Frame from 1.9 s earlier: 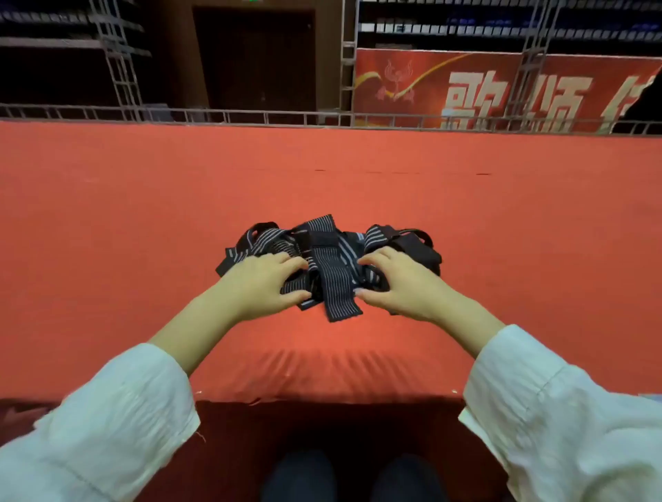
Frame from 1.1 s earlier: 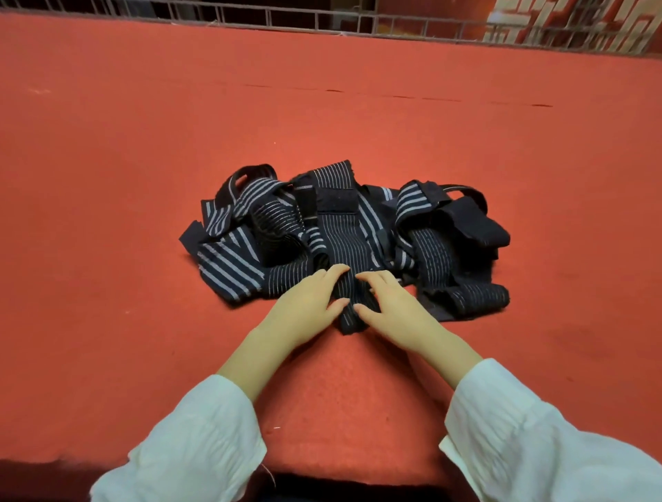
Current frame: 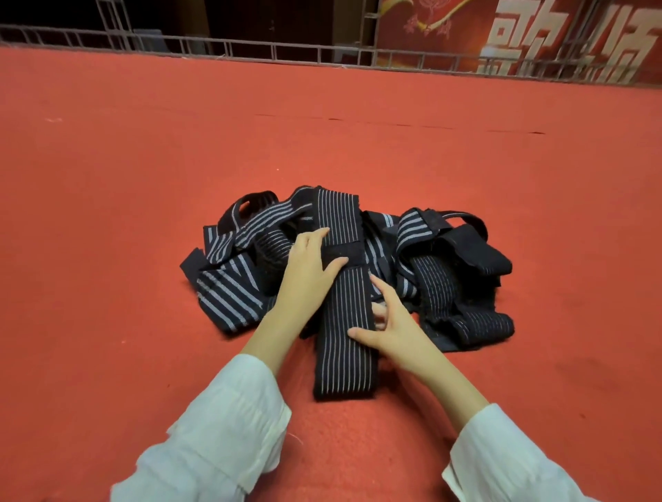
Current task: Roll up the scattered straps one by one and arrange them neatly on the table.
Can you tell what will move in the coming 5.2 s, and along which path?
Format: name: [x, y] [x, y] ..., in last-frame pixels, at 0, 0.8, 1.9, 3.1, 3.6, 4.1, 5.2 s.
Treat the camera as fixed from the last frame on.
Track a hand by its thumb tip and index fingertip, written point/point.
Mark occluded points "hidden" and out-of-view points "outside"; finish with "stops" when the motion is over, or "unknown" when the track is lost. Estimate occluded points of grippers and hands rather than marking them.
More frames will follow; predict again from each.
black strap with thin white stripes: [344, 295] [339, 289] [333, 323] [329, 324] [333, 320] [342, 342] hidden
left hand: [344, 256]/[325, 226] [339, 273]/[335, 276] [319, 270]/[330, 255] [313, 266]/[323, 263] [322, 257]/[328, 250] [350, 277]/[336, 220] unknown
right hand: [350, 332]/[365, 276] [343, 242]/[354, 240] [347, 265]/[356, 268] [340, 268]/[352, 268] [333, 253]/[326, 248] [344, 271]/[337, 245] unknown

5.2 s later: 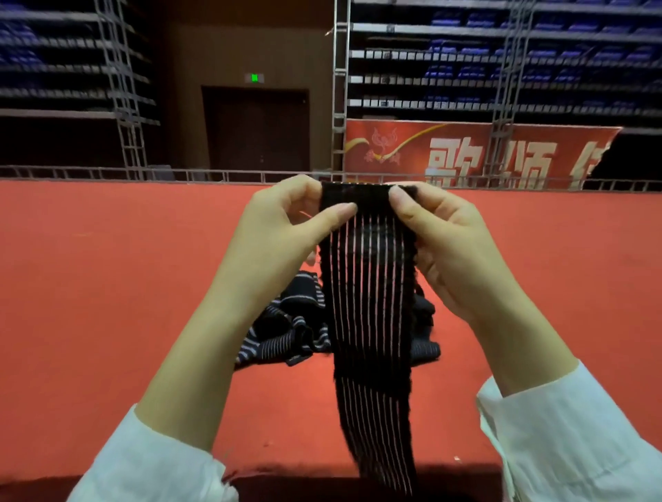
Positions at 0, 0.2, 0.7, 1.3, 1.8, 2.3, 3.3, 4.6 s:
black strap with thin white stripes: [370, 336] [366, 383] [343, 439] [347, 432] [342, 420] [347, 426] stops
black strap with thin white stripes: [424, 345] [424, 345] [424, 345] [424, 345] [400, 349] [394, 351] stops
left hand: [353, 205]/[342, 214] [352, 250]/[344, 257] [336, 382]/[327, 387] [333, 366]/[324, 353] [340, 361]/[338, 349] [395, 361]/[396, 347] [371, 349]/[376, 356] [388, 346]/[384, 360]
right hand: [389, 195]/[370, 195] [382, 242]/[369, 245] [364, 389]/[359, 380] [356, 374]/[348, 370] [402, 361]/[411, 352] [408, 362]/[407, 346] [401, 354]/[404, 349] [403, 355]/[403, 353]

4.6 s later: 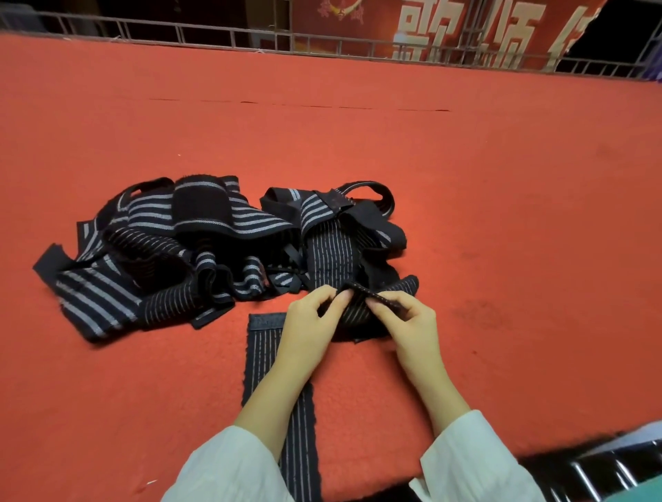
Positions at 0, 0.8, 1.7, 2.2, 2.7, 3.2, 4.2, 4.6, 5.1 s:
black strap with thin white stripes: [350, 290] [335, 281] [302, 288] [295, 292] [285, 276] [286, 285] [210, 245] [224, 455] [299, 389]
left hand: [348, 292]/[341, 314] [323, 273]/[310, 280] [303, 247]/[292, 251] [296, 253]/[294, 248] [276, 266]/[261, 229] [264, 268]/[270, 259] unknown
right hand: [369, 303]/[370, 303] [337, 308]/[352, 334] [322, 249]/[311, 235] [314, 246]/[303, 246] [323, 286]/[298, 249] [303, 273]/[306, 284] [293, 271]/[267, 270] [284, 421]/[248, 378] [313, 264]/[315, 260]

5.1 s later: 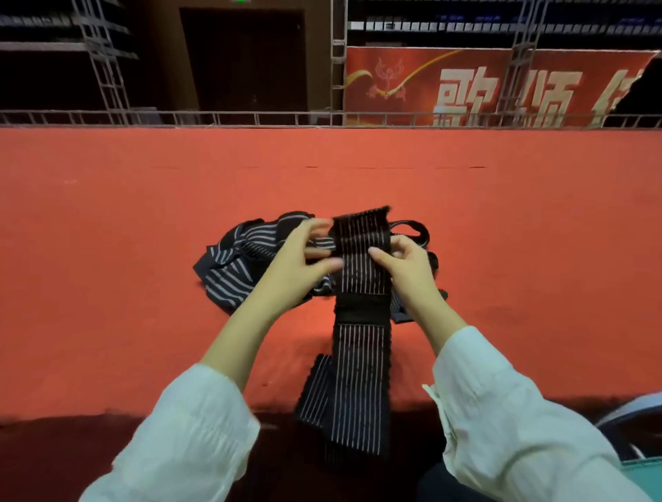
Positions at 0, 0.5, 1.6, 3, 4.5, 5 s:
black strap with thin white stripes: [316, 398] [342, 408] [336, 366] [345, 396] [366, 236] [352, 238]
black strap with thin white stripes: [362, 321] [385, 316] [380, 310] [354, 332] [362, 217] [349, 216]
left hand: [340, 260]/[335, 232] [333, 360]/[330, 362] [318, 269]/[319, 269] [335, 284]/[336, 283] [360, 204]/[362, 197] [350, 173]/[330, 164]
right hand: [371, 252]/[373, 248] [410, 251]/[413, 248] [378, 264]/[375, 252] [347, 285]/[344, 288] [366, 126]/[363, 122] [360, 127]/[379, 100]

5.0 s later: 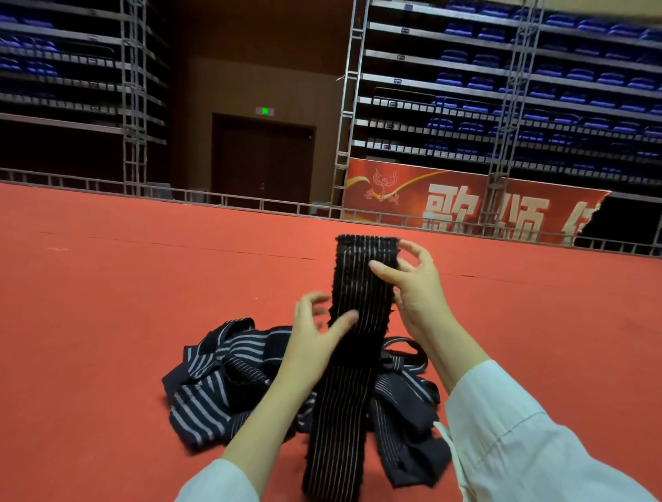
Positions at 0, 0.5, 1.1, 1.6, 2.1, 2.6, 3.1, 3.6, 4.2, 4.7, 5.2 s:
black strap with thin white stripes: [350, 367] [354, 364] [333, 484] [335, 480] [334, 497] [334, 498] [338, 486] [336, 482] [338, 478] [333, 476] [334, 476]
black strap with thin white stripes: [352, 357] [356, 355] [334, 477] [335, 476] [334, 492] [334, 493] [338, 481] [336, 477] [338, 474] stops
left hand: [357, 311]/[336, 295] [343, 230]/[350, 222] [315, 409]/[330, 399] [330, 416]/[331, 405] [327, 424]/[333, 412] [327, 418]/[329, 406] [331, 410]/[334, 399] [328, 416]/[330, 398] [328, 421]/[329, 394] [326, 426]/[336, 394] [330, 422]/[330, 406]
right hand: [370, 266]/[390, 241] [363, 242]/[355, 232] [346, 420]/[336, 406] [346, 416]/[339, 404] [345, 417]/[338, 419] [339, 418]/[336, 409] [342, 420]/[340, 410] [342, 423]/[343, 401] [343, 417]/[342, 406] [347, 408]/[345, 401] [345, 412]/[340, 405]

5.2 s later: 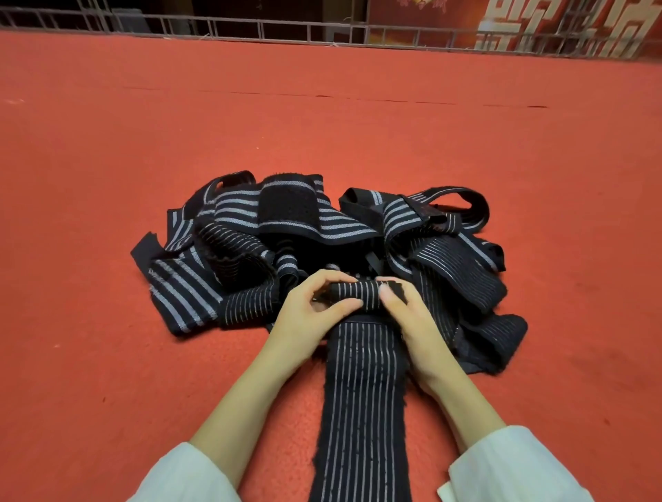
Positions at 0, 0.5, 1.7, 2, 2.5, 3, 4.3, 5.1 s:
black strap with thin white stripes: [363, 367] [354, 368] [362, 349] [356, 348] [370, 321] [371, 313] [308, 317] outside
black strap with thin white stripes: [363, 362] [354, 368] [362, 349] [356, 348] [370, 321] [371, 313] [308, 317] outside
left hand: [357, 304]/[357, 285] [355, 298]/[356, 285] [356, 293]/[362, 279] [360, 296]/[360, 282] [361, 308]/[366, 277] [362, 291]/[358, 271] [288, 337]/[298, 297] unknown
right hand: [379, 293]/[370, 283] [365, 308]/[362, 287] [374, 310]/[368, 287] [369, 291]/[373, 274] [375, 312]/[382, 276] [385, 295]/[379, 274] [308, 336]/[310, 297] [29, 348]/[11, 314]

